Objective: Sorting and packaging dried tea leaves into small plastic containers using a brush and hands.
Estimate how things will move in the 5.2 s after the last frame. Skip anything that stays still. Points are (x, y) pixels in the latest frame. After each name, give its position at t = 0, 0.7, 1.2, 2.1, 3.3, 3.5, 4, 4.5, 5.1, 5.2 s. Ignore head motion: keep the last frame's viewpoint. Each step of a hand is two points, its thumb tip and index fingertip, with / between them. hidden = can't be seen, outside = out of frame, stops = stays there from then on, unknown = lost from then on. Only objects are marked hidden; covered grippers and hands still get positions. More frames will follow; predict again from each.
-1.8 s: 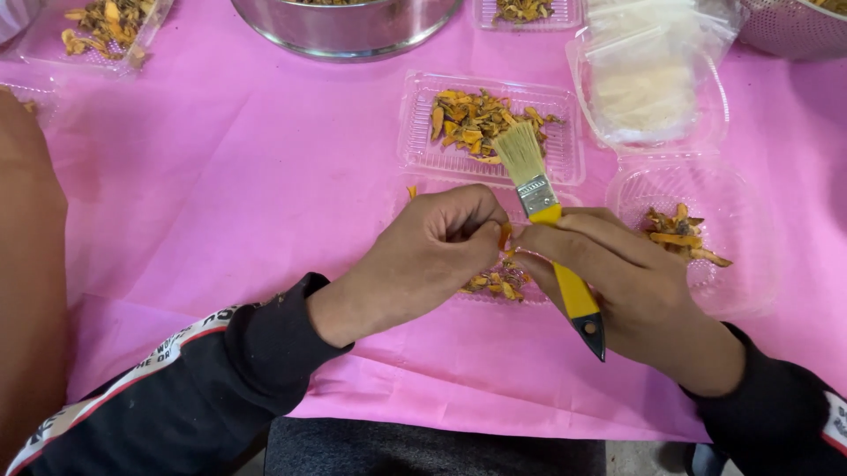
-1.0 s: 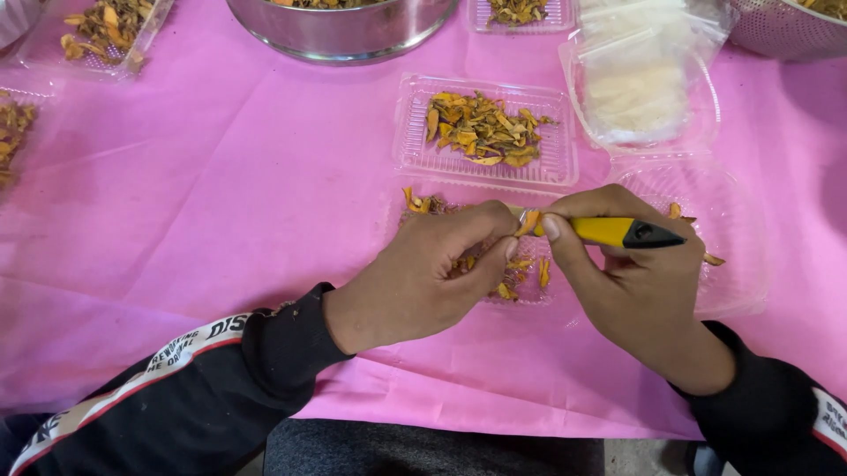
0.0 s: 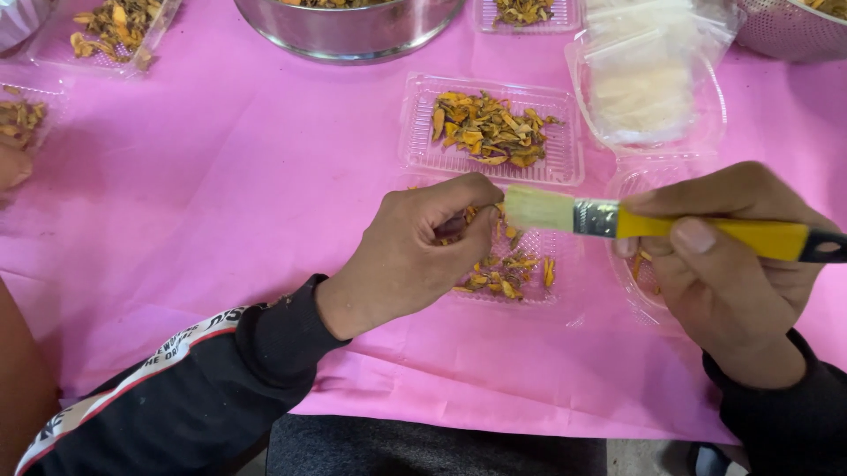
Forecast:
yellow-handled paintbrush: (666, 226) (581, 216) (752, 179) (559, 215) (567, 266) (592, 265) (559, 206) (560, 224) (599, 275) (606, 271)
orange dried leaf piece: (503, 206) (539, 234) (681, 214) hidden hidden hidden hidden hidden hidden hidden
yellow-brown dried leaf piece: hidden hidden hidden hidden (474, 213) (479, 216) (498, 230) (514, 235) (488, 211) (493, 209)
left hand: (484, 219)/(495, 229) (519, 245)/(534, 249) (433, 186)/(440, 191) (474, 223)/(459, 237) (470, 209)/(463, 234) (477, 199)/(448, 229) (486, 223)/(470, 238) (496, 234)/(479, 253) (483, 203)/(457, 232) (483, 204)/(452, 231)
right hand: (685, 222)/(657, 196) (547, 246)/(542, 227) (706, 196)/(695, 186) (537, 247)/(509, 230) (564, 272)/(535, 257) (605, 265)/(561, 236) (541, 242)/(516, 207) (539, 233)/(531, 228) (599, 263)/(579, 244) (596, 253)/(580, 251)

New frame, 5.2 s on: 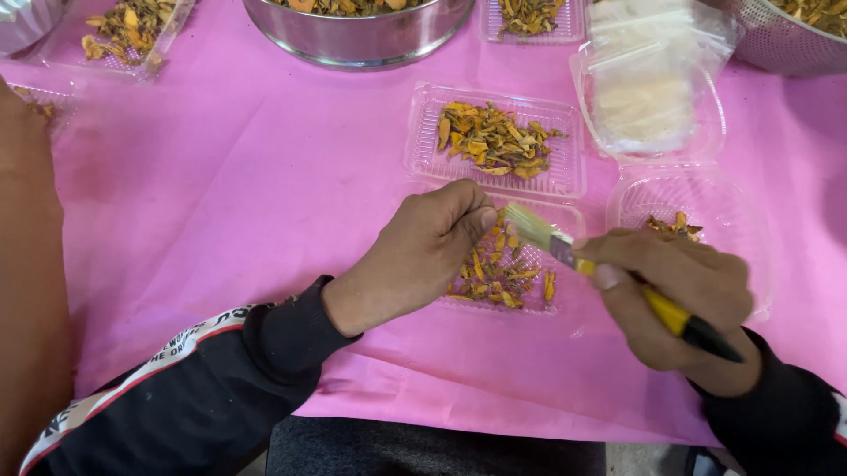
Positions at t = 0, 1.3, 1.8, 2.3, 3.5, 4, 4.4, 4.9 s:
yellow-handled paintbrush: (614, 278) (577, 235) (762, 190) (565, 224) (629, 257) (606, 288) (599, 295) (626, 258)
left hand: (492, 210)/(461, 237) (509, 243)/(498, 249) (428, 204)/(421, 198) (442, 226)/(443, 231) (459, 243)/(460, 257) (473, 239)/(477, 243) (473, 239)/(480, 247) (480, 245)/(480, 253)
right hand: (604, 260)/(588, 258) (563, 262)/(541, 250) (707, 218)/(709, 211) (531, 265)/(510, 241) (648, 271)/(616, 229) (626, 305)/(572, 265) (606, 293)/(563, 275) (638, 279)/(588, 253)

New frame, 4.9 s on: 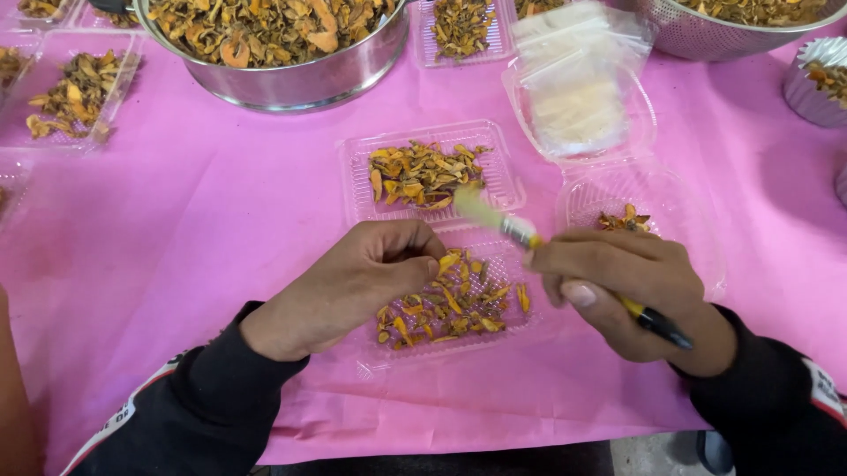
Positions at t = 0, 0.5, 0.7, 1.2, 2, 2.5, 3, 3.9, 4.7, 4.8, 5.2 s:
yellow-handled paintbrush: (566, 264) (506, 254) (514, 244) (545, 308) (539, 293) (560, 237) (601, 175) (430, 235) (514, 232) (552, 248) (571, 276)
pale yellow dried leaf sliver: (447, 262) (459, 291) (466, 274) (428, 242) (439, 235) hidden hidden hidden hidden hidden hidden
left hand: (437, 267)/(438, 276) (456, 288)/(461, 305) (465, 293)/(457, 295) (435, 242)/(399, 269) (433, 242)/(422, 265) (463, 289)/(457, 308) (372, 253)/(402, 221) (367, 227)/(389, 219) (428, 257)/(428, 264) (427, 237)/(418, 256) (423, 231)/(406, 256)
right hand: (577, 285)/(534, 263) (484, 303)/(474, 284) (488, 282)/(475, 272) (577, 335)/(529, 286) (536, 297)/(510, 273) (515, 284)/(497, 270) (554, 217)/(546, 204) (466, 281)/(409, 286) (508, 253)/(466, 203) (581, 233)/(533, 229) (587, 272)/(534, 260)

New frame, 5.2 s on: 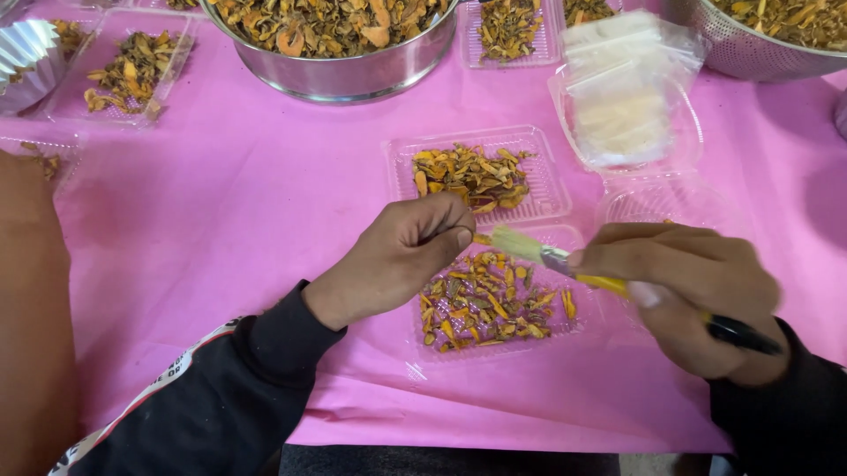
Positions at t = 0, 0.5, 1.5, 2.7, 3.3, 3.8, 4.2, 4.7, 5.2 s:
yellow-handled paintbrush: (622, 284) (591, 294) (540, 240) (580, 307) (605, 284) (627, 205) (740, 184) (495, 251) (503, 247)
small orange dried leaf strip: (482, 239) (470, 239) (497, 255) (480, 223) (488, 231) hidden hidden hidden hidden
left hand: (468, 229)/(451, 252) (461, 235)/(447, 253) (482, 254)/(477, 265) (462, 240)/(444, 254) (466, 244)/(448, 260) (495, 259)/(473, 264) (478, 279)/(472, 289) (436, 255)/(435, 247) (448, 234)/(441, 251)
right hand: (642, 282)/(580, 266) (615, 286)/(555, 279) (522, 265)/(505, 254) (558, 305)/(605, 367) (592, 304)/(650, 354) (587, 233)/(588, 231) (684, 177)/(700, 192) (499, 296)/(447, 283) (471, 293)/(478, 301)

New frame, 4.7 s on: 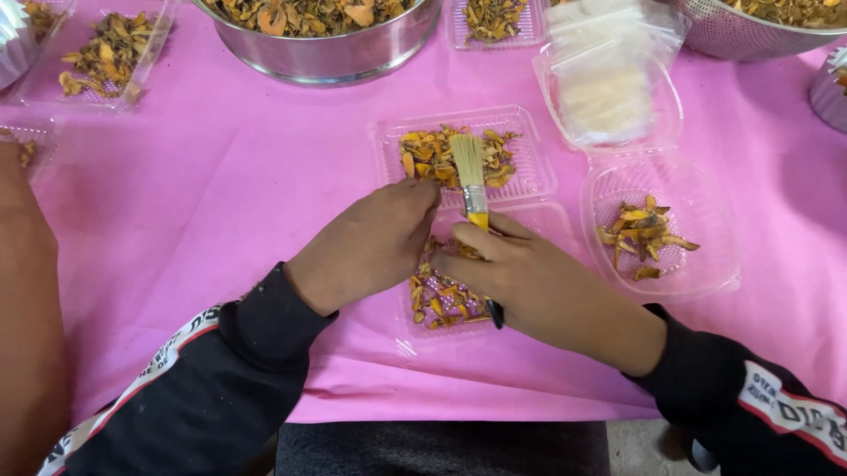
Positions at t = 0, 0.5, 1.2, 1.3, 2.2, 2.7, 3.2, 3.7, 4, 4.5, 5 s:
yellow-handled paintbrush: (480, 229) (488, 224) (559, 215) (590, 216) (562, 271) (586, 283) (566, 283) (575, 286) (573, 251) (617, 179) (556, 200)
left hand: (423, 235)/(421, 228) (434, 213)/(428, 230) (445, 227)/(445, 243) (446, 225)/(440, 241) (453, 221)/(439, 239) (458, 221)/(451, 240) (455, 207)/(427, 235) (454, 206)/(426, 236) (456, 211)/(446, 239) (471, 239)/(463, 250) (462, 248)/(451, 262)
right hand: (485, 274)/(434, 261) (457, 271)/(465, 278) (513, 263)/(516, 196) (597, 255)/(573, 176) (574, 275)/(529, 250) (585, 281)/(549, 263) (568, 278)/(530, 260) (590, 270)/(544, 255) (584, 239)/(535, 216) (578, 201)/(582, 211) (573, 237)/(518, 208)

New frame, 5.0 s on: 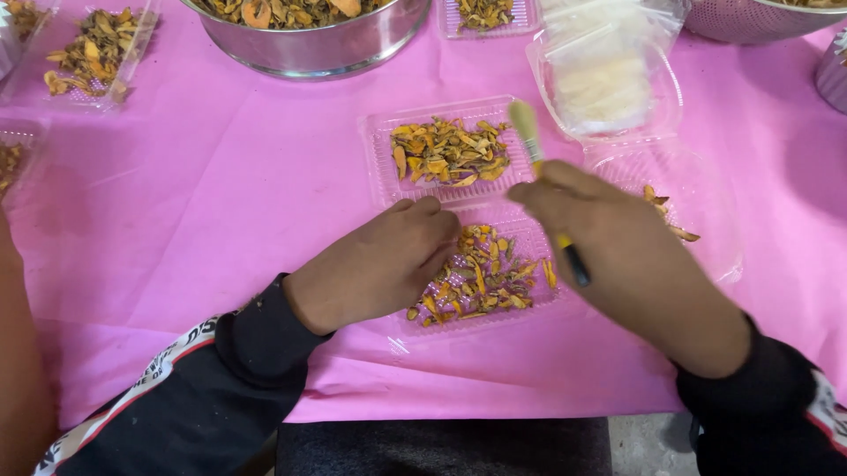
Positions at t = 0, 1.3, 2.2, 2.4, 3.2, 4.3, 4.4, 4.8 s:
yellow-handled paintbrush: (549, 193) (508, 220) (539, 250) (567, 246) (530, 191) (578, 270) (592, 266) (574, 187)
tiny orange dried leaf piece: hidden hidden (446, 202) (453, 196) (464, 213) (459, 207) (460, 207) hidden
left hand: (455, 244)/(444, 258) (487, 263)/(468, 272) (441, 196)/(434, 216) (444, 193)/(420, 219) (454, 203)/(437, 225) (452, 205)/(418, 233) (456, 208)/(411, 228) (465, 217)/(438, 244)
right hand: (568, 231)/(510, 202) (494, 261)/(508, 261) (533, 253)/(508, 233) (565, 246)/(539, 210) (479, 245)/(483, 200) (561, 261)/(535, 247) (578, 253)/(554, 241) (531, 208)/(516, 189)

